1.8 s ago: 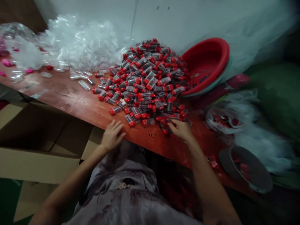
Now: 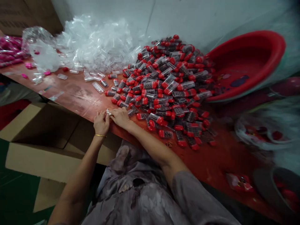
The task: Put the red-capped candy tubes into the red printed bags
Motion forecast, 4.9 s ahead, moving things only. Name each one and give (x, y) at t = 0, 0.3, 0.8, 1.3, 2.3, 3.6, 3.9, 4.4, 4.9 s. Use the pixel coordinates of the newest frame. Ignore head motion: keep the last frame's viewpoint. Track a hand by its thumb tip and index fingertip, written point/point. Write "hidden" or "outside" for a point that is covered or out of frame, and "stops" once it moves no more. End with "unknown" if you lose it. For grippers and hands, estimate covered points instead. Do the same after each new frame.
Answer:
stack of red printed bags: (136, 132) (136, 132) (139, 132) (137, 133) hidden hidden hidden hidden (143, 129)
red printed bag: hidden hidden hidden hidden (143, 131) (140, 132) (138, 131) (139, 130) (149, 135)
red-capped candy tube: hidden hidden hidden hidden hidden (151, 128) (151, 128) (151, 130) (163, 147)
left hand: (109, 115)/(107, 111) (112, 114)/(110, 111) (142, 131)/(138, 127) (137, 130)/(136, 127) (142, 128)/(140, 122) (141, 130)/(137, 134) (137, 128)/(135, 131) (138, 128)/(137, 129) (147, 130)/(144, 135)
right hand: (111, 113)/(111, 112) (144, 123)/(143, 121) (151, 134)/(149, 133) (148, 135)/(147, 133) (148, 130)/(145, 130) (158, 132)/(150, 126) (160, 136)/(153, 132) (151, 128)/(148, 127) (165, 146)/(162, 149)

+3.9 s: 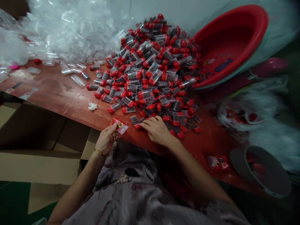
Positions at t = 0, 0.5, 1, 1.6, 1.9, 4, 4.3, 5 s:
crumpled white tissue: (93, 106) (93, 106) (93, 106) (93, 106) (93, 106) (181, 146) (193, 148) (198, 149)
red printed bag: (120, 126) (120, 125) (130, 129) (131, 125) (140, 123) (78, 103) stops
red-capped candy tube: (135, 122) (136, 123) (145, 140) (142, 137) (147, 132) hidden hidden hidden
left hand: (119, 123)/(118, 126) (119, 122)/(120, 124) (128, 124)/(127, 129) (138, 130)/(134, 127) (144, 130)/(142, 133) (115, 120)/(114, 116) (124, 125)/(122, 120) (136, 132)/(132, 127)
right hand: (145, 128)/(138, 124) (136, 121)/(133, 120) (147, 139)/(144, 142) (143, 135)/(140, 137) (149, 134)/(145, 135) (180, 148)/(179, 143) (189, 142)/(197, 140) (140, 129)/(136, 133)

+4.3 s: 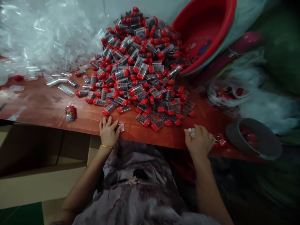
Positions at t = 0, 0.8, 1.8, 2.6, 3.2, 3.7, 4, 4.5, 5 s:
red printed bag: hidden (128, 126) (126, 128) (139, 127) (145, 125) (143, 125) (140, 123) (133, 123) (138, 122)
red-capped candy tube: hidden hidden (141, 128) (152, 140) (153, 136) (152, 132) (150, 132) (142, 131) (144, 129)
left hand: (122, 126)/(119, 121) (134, 130)/(130, 126) (125, 125)/(125, 126) (141, 126)/(140, 126) (151, 131)/(148, 128) (151, 129)/(150, 132) (150, 127)/(148, 129) (142, 124)/(145, 128) (143, 123)/(143, 128)
right hand: (186, 128)/(193, 124) (138, 126)/(134, 131) (141, 124)/(134, 122) (151, 143)/(153, 147) (152, 137)/(151, 142) (151, 133)/(151, 141) (153, 136)/(150, 138) (146, 134)/(145, 137) (146, 133)/(145, 135)

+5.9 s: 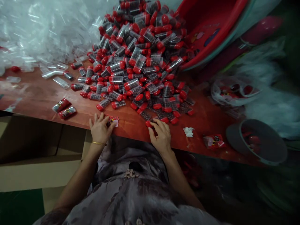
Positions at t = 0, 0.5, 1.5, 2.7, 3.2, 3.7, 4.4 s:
red printed bag: hidden hidden (137, 109) (137, 120) (145, 125) (143, 123) (141, 122)
red-capped candy tube: hidden hidden hidden (154, 121) (153, 135) (150, 132) (148, 128)
left hand: (115, 122)/(111, 117) (122, 117)/(121, 113) (126, 113)/(127, 106) (139, 115)/(136, 117) (147, 121)/(143, 124) (152, 129)/(147, 129) (151, 126)/(149, 128)
right hand: (151, 128)/(149, 123) (144, 128)/(141, 126) (142, 111)/(139, 119) (159, 124)/(155, 120) (156, 137)/(152, 139) (152, 134)/(149, 138) (150, 131)/(147, 135)

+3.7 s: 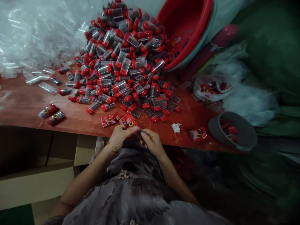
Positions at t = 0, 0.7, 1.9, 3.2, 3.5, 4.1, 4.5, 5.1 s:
red printed bag: (129, 122) (127, 121) (113, 121) (67, 117) stops
red printed bag: hidden hidden hidden (125, 127) (122, 122) (120, 121) (124, 125) (124, 123)
red-capped candy tube: hidden hidden hidden hidden hidden (140, 121) (142, 132) (138, 130)
left hand: (139, 128)/(136, 128) (138, 125)/(137, 128) (113, 123)/(117, 128) unknown
right hand: (141, 133)/(139, 136) (139, 130)/(136, 134) (115, 127)/(118, 127) (130, 123)/(131, 132) (133, 118)/(130, 118) (145, 122)/(139, 124) (147, 138)/(144, 129) (143, 137)/(140, 127)

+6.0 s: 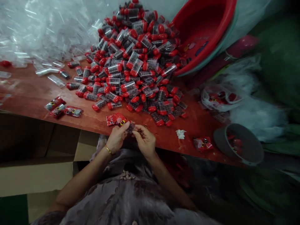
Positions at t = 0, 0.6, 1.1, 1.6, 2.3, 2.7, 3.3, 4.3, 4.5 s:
red printed bag: (123, 122) (63, 120) stops
red printed bag: hidden hidden hidden hidden (130, 123) (139, 131) (144, 130) (131, 128) (132, 127)
red-capped candy tube: hidden hidden hidden (152, 123) (152, 123) (155, 129) (149, 123) stops
left hand: (132, 123)/(133, 124) (104, 112)/(105, 111) (121, 122)/(124, 119) (125, 118)/(126, 116) (134, 122)/(131, 121) (144, 131)/(140, 130) (149, 129)/(147, 128) (135, 126)/(134, 128) (135, 125)/(134, 127)
right hand: (134, 131)/(133, 125) (155, 123)/(155, 116) (142, 126)/(141, 121) (132, 124)/(132, 119) (139, 121)/(137, 122) (155, 132)/(160, 123) (151, 129)/(154, 116) (144, 132)/(153, 120) (145, 127)/(153, 127)

